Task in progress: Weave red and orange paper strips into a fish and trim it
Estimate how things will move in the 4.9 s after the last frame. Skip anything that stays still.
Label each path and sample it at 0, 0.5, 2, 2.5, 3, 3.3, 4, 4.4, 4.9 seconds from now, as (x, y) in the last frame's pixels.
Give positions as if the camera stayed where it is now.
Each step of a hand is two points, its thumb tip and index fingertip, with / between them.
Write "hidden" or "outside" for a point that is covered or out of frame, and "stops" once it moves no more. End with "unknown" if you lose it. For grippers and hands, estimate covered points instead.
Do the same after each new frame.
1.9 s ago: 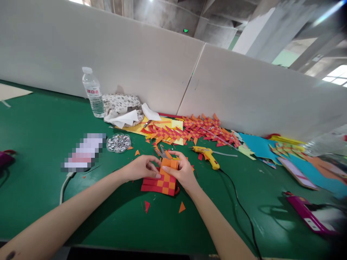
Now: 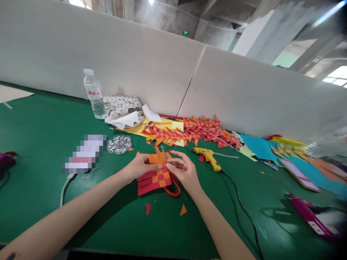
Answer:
red and orange woven paper piece: (156, 175) (153, 174) (155, 177) (159, 174) (160, 176) (163, 177) (166, 176) (166, 175) (164, 178)
left hand: (164, 167)/(165, 164) (163, 164)/(162, 164) (163, 164)/(156, 168) (163, 169)/(164, 158) (161, 172)/(163, 158) (164, 173)/(163, 158) (162, 178)/(162, 171) (160, 183)/(161, 169) (161, 185)/(160, 177)
right hand: (167, 165)/(171, 154) (164, 171)/(165, 164) (163, 171)/(170, 162) (165, 169)/(172, 161) (163, 171)/(175, 165) (164, 171)/(176, 165) (166, 170)/(177, 165) (167, 169)/(178, 164) (163, 172)/(174, 166)

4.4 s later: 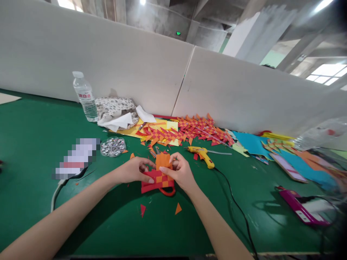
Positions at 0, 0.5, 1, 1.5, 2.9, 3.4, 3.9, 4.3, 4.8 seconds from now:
red and orange woven paper piece: (160, 175) (158, 177) (155, 164) (155, 165) (156, 160) (160, 166) (160, 159) (158, 166) (160, 168)
left hand: (154, 183)/(155, 170) (155, 185)/(155, 177) (156, 165)/(150, 169) (159, 167)/(157, 166) (158, 173)/(156, 164) (158, 178)/(155, 171) (154, 158)/(151, 151) (156, 164)/(157, 158) (159, 168)/(159, 163)
right hand: (161, 169)/(172, 164) (157, 172)/(168, 165) (162, 166)/(168, 152) (164, 162)/(170, 152) (165, 163)/(171, 152) (164, 163)/(170, 151) (165, 163)/(171, 152) (167, 160)/(172, 148) (160, 168)/(161, 161)

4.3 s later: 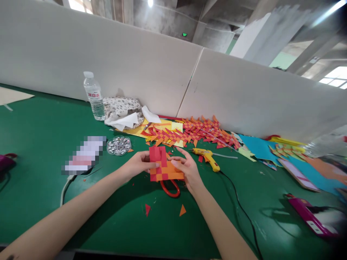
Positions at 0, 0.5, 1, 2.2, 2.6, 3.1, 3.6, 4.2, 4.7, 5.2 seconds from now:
red and orange woven paper piece: (163, 167) (166, 169) (170, 181) (170, 181) (170, 180) (164, 177) (164, 177) (160, 173) (159, 173) (163, 167)
left hand: (162, 164)/(162, 159) (164, 168)/(164, 163) (165, 178)/(165, 164) (166, 177)/(163, 168) (166, 172)/(163, 165) (165, 172)/(163, 163) (165, 176)/(166, 168) (164, 167)/(164, 163) (163, 167)/(162, 165) (164, 169)/(165, 164)
right hand: (173, 161)/(177, 149) (165, 169)/(166, 162) (169, 165)/(169, 165) (170, 165)/(170, 165) (170, 165)/(169, 165) (167, 166)/(170, 156) (166, 166)/(172, 155) (166, 167)/(171, 157) (163, 172)/(167, 160) (167, 168)/(172, 157)

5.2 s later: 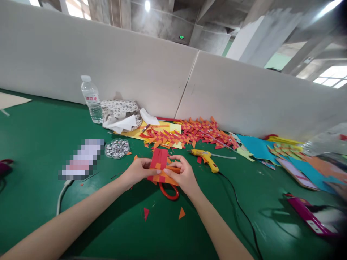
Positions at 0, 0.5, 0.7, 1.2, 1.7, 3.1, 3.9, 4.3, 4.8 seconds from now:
left hand: (162, 171)/(163, 166) (164, 177)/(164, 171) (164, 176)/(165, 170) (165, 178)/(166, 171) (164, 172)/(165, 165) (159, 163)/(158, 160) stops
right hand: (166, 170)/(170, 159) (167, 166)/(173, 159) (167, 167)/(173, 159) (167, 166)/(172, 161) (167, 166)/(173, 158) (169, 165)/(177, 152) (165, 165)/(171, 159) stops

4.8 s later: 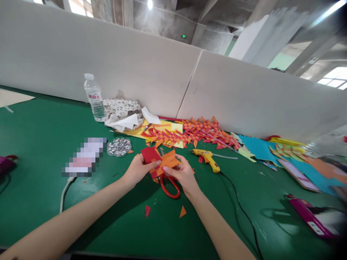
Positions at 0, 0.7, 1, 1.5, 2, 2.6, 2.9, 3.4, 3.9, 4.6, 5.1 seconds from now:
red and orange woven paper piece: (159, 163) (160, 164) (159, 164) (161, 169) (163, 179) (165, 176) (165, 176) (166, 180) (166, 181) (165, 179) (163, 177)
left hand: (161, 161)/(160, 159) (162, 162)/(160, 159) (162, 162)/(160, 159) (164, 168)/(163, 162) (166, 176)/(167, 167) (165, 171)/(162, 167) (165, 171)/(161, 168) (167, 172)/(161, 170) (167, 173)/(161, 170) (166, 171)/(163, 171) (166, 171)/(168, 167)

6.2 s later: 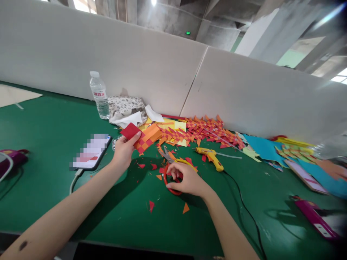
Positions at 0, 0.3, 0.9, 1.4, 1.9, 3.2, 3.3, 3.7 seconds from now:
red and orange woven paper piece: (141, 138) (144, 140) (144, 141) (156, 155) (165, 175) (165, 181) stops
red-handled scissors: (171, 180) (173, 160) (178, 160) stops
orange triangular paper scrap: (186, 209) (186, 209) (186, 209) (201, 194) hidden hidden hidden hidden
left hand: (142, 134)/(139, 133) (143, 135)/(141, 134) (144, 135)/(141, 135) (157, 149)/(156, 149) (167, 165)/(166, 161) (162, 196)/(160, 187) (162, 195)/(164, 189) (159, 197)/(166, 194)
right hand: (168, 187)/(169, 175) (175, 170)/(174, 171) (162, 183)/(155, 170) (184, 172)/(184, 171) (169, 174)/(172, 160) (173, 183)/(176, 188) stops

